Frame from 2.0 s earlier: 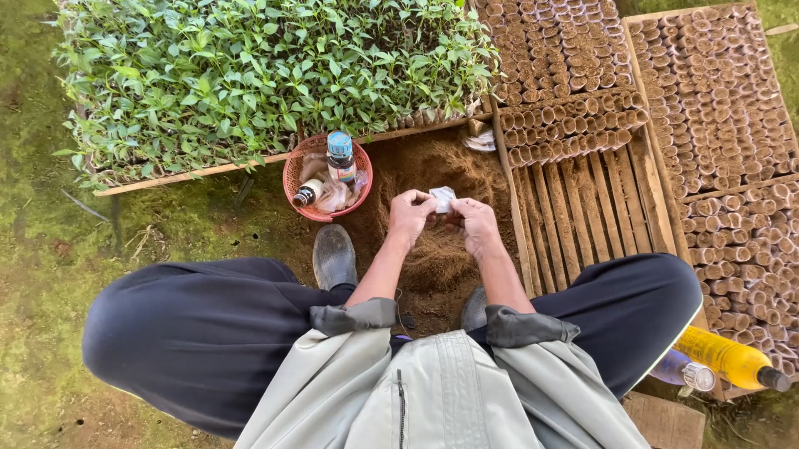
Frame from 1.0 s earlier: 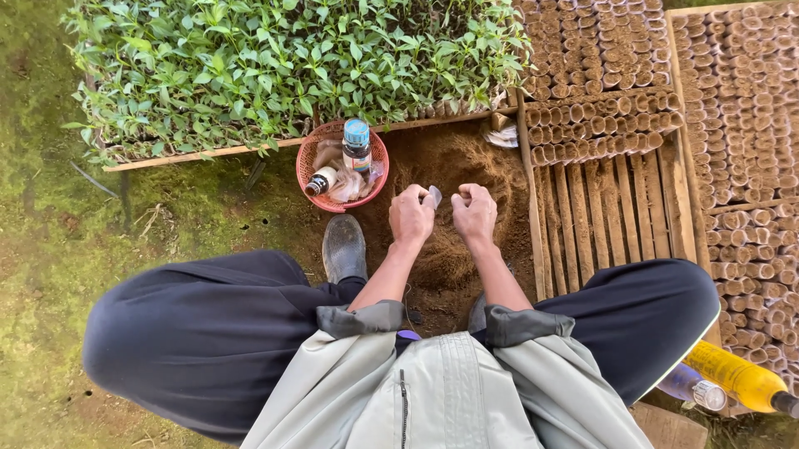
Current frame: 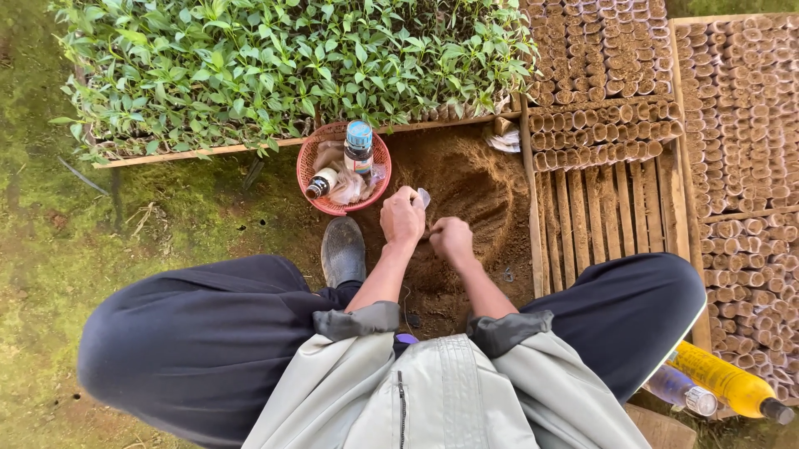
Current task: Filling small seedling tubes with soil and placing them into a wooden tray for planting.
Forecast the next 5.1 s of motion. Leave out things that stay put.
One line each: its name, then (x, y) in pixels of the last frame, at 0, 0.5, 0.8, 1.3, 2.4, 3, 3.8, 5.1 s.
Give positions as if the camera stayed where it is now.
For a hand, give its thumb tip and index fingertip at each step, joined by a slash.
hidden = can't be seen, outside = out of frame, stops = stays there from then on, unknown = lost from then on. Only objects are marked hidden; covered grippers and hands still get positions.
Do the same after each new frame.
left hand: (417, 200)/(420, 203) (421, 203)/(423, 208) (423, 205)/(424, 209) (426, 201)/(427, 207) (416, 197)/(421, 200) (420, 195)/(423, 190) (420, 194)/(422, 189) (408, 189)/(411, 187)
right hand: (436, 237)/(429, 235) (440, 200)/(436, 192) (442, 200)/(438, 190) (442, 201)/(436, 191) (440, 198)/(440, 202) (447, 200)/(446, 203) (447, 201)/(441, 195) (415, 208)/(418, 182)

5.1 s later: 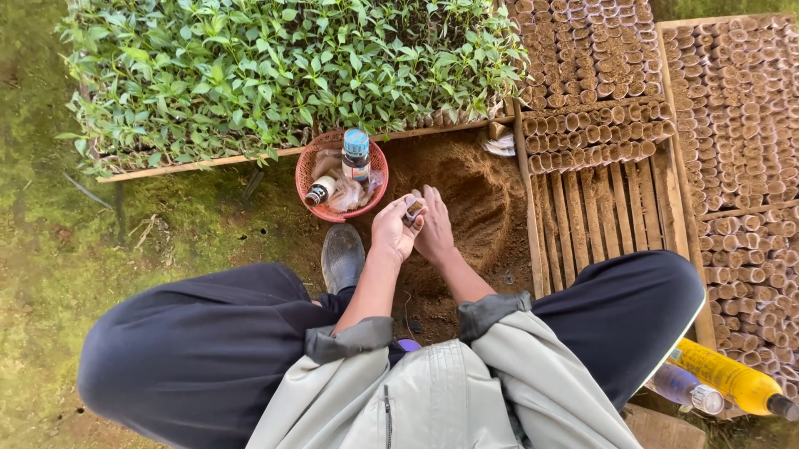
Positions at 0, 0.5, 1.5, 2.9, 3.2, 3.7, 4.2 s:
right hand: (412, 216)/(415, 190) (404, 249)/(402, 229) (439, 205)/(435, 197) (433, 214)/(430, 196) (430, 217)/(425, 212) (439, 201)/(440, 191) (418, 225)/(421, 200)

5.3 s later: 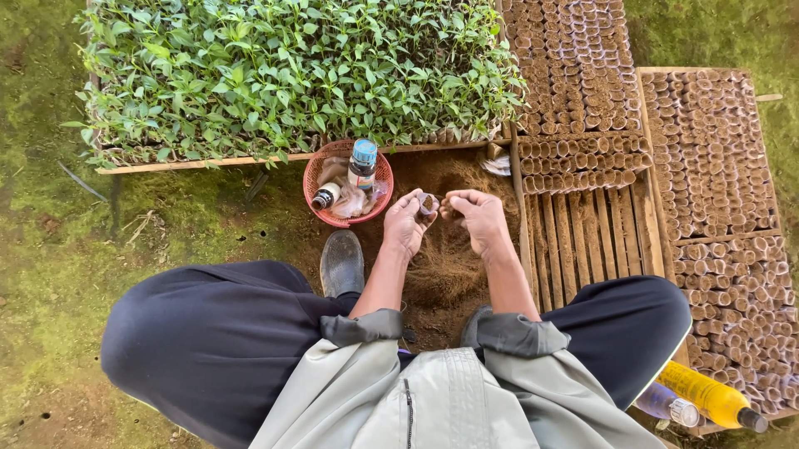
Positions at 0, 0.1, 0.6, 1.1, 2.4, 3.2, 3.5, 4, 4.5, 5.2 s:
left hand: (414, 196)/(417, 188) (414, 197)/(417, 189) (415, 198)/(417, 189) (415, 197)/(421, 190) (409, 198)/(415, 188) (415, 197)/(419, 186) (415, 197)/(419, 187) (414, 195)/(417, 187) (419, 193)/(429, 189) (400, 186)/(424, 186)
right hand: (451, 200)/(447, 193) (447, 198)/(443, 190) (442, 198)/(436, 193) (438, 201)/(445, 194) (436, 205)/(435, 197) (427, 198)/(431, 194) (428, 199)/(438, 195) (435, 199)/(443, 197) (438, 201)/(440, 199) (449, 212)/(458, 192)

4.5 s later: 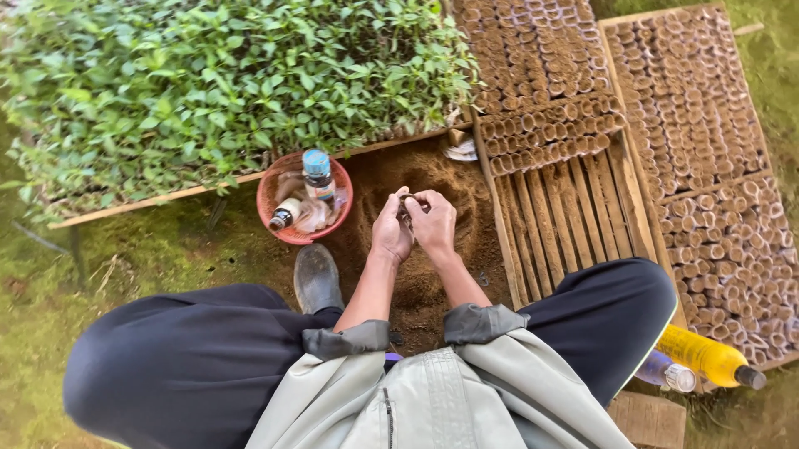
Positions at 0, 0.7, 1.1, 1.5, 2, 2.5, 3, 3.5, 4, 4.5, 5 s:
small plastic seedling tube: (406, 207) (396, 200) (398, 199) (406, 204) (416, 207) (405, 212) (413, 206) (465, 182) (591, 145) (596, 143) (601, 143)
left hand: (392, 195)/(402, 188) (374, 189)/(399, 184) (378, 190)/(394, 184) (393, 192)/(397, 189) (397, 199)/(396, 192) (395, 199)/(395, 194) (403, 198)/(405, 193) (466, 176)/(459, 173) (545, 185)/(528, 182) (540, 189)/(524, 191) (500, 189)/(495, 190)
right hand: (408, 202)/(411, 200) (427, 207)/(433, 185) (411, 247)/(413, 236) (421, 253)/(416, 253) (418, 209)/(421, 198) (410, 205)/(415, 196) (415, 202)/(418, 196) (462, 174)/(462, 168) (602, 141)/(604, 137) (596, 133)/(600, 129) (589, 145)/(597, 140)

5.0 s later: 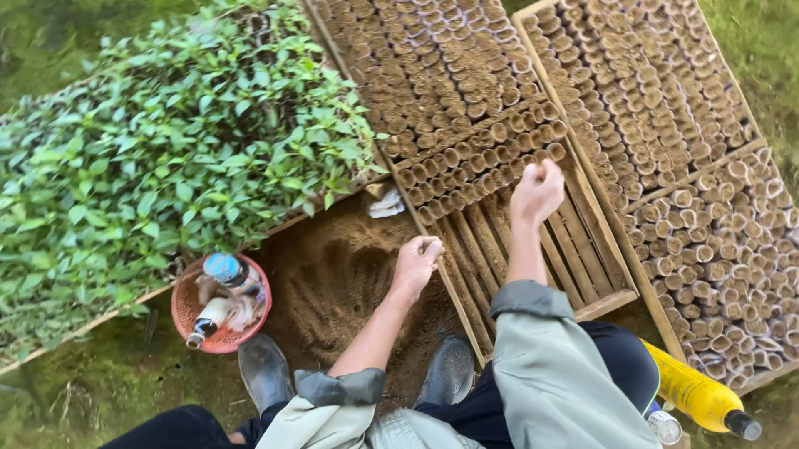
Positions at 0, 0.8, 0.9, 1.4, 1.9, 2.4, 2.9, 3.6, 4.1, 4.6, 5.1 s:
small plastic seedling tube: hidden (382, 202) (380, 204) (373, 229) (327, 284) (332, 292) (326, 295) (322, 296) (328, 292) (333, 290) (325, 291)
left hand: (439, 244)/(438, 241) (358, 262)/(363, 263) (358, 263)/(363, 264) (345, 271)/(349, 267) (330, 281)/(333, 281) (327, 286)/(329, 282) (331, 306)/(320, 285) (309, 296)/(318, 292) (320, 295)/(322, 294) (325, 295)/(328, 294) (329, 293)/(320, 283)
right hand: (535, 167)/(544, 159) (388, 199)/(388, 195) (389, 202)/(389, 196) (381, 233)/(377, 232) (332, 291)/(331, 292) (332, 295)/(334, 294) (329, 295)/(331, 294) (324, 297)/(326, 296) (326, 294)/(327, 292) (331, 288)/(332, 286) (331, 293)/(327, 292)

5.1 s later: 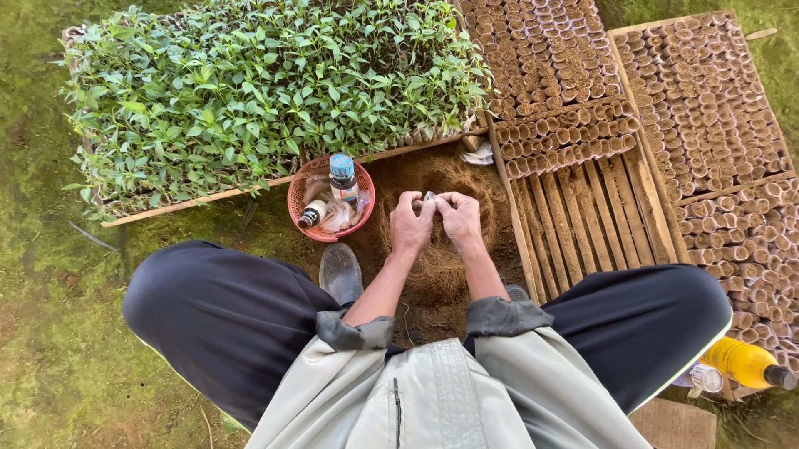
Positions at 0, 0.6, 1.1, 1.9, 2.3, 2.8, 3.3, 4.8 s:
small plastic seedling tube: (429, 201) (424, 203) (421, 204) (402, 202) (411, 207) (416, 202) (419, 204) (421, 209)
left hand: (433, 201)/(422, 197) (420, 202)/(418, 207) (418, 205)/(418, 208) (395, 206)/(397, 207) (404, 210)/(407, 212) (414, 208)/(416, 211) (419, 207)/(420, 211) (415, 207)/(421, 202)
right hand: (436, 201)/(433, 200) (434, 202)/(432, 202) (428, 208)/(431, 206) (419, 247)/(416, 250) (429, 207)/(428, 202) (427, 197)/(424, 192) (430, 199)/(427, 192) (425, 209)/(429, 192)

